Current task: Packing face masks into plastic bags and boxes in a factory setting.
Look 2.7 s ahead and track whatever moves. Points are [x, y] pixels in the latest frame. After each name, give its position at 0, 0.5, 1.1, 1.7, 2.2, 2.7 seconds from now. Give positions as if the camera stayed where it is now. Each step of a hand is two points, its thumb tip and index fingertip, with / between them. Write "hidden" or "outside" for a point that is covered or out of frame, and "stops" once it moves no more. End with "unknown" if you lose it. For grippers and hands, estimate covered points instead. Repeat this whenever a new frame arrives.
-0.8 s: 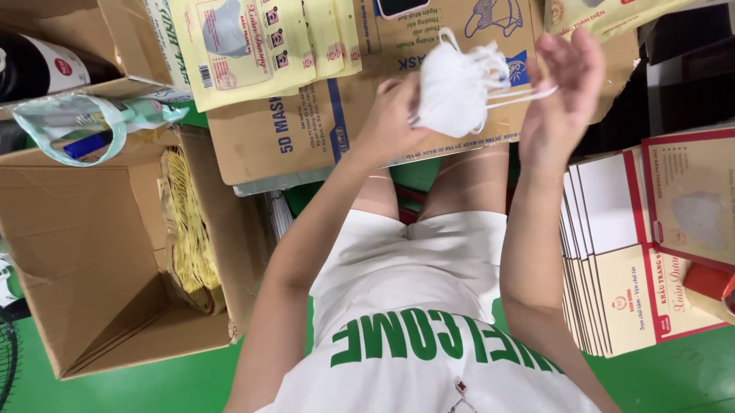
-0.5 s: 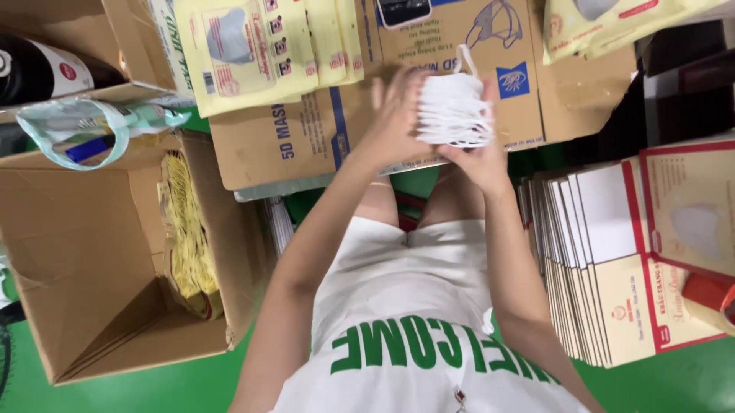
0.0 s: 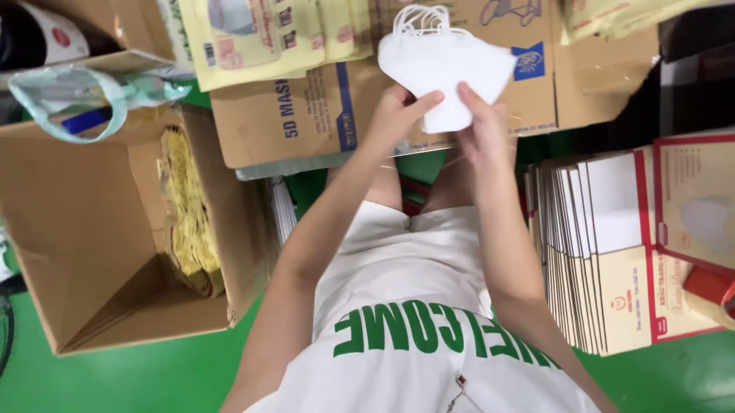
stack of white face masks: [446, 75] [460, 81] [472, 92] [517, 123] [419, 176] [412, 152]
yellow plastic mask bag: [250, 34] [260, 42] [428, 22] [413, 130] [423, 165] [429, 130]
left hand: [433, 98]/[426, 82] [321, 21]/[307, 22] [411, 63]/[408, 52] [452, 137]/[433, 113] [467, 130]/[448, 129] [438, 91]/[440, 95]
right hand: [467, 97]/[476, 73] [470, 102]/[482, 81] [480, 99]/[500, 72] [495, 130]/[528, 85] [481, 161]/[467, 144] [484, 152]/[479, 135]

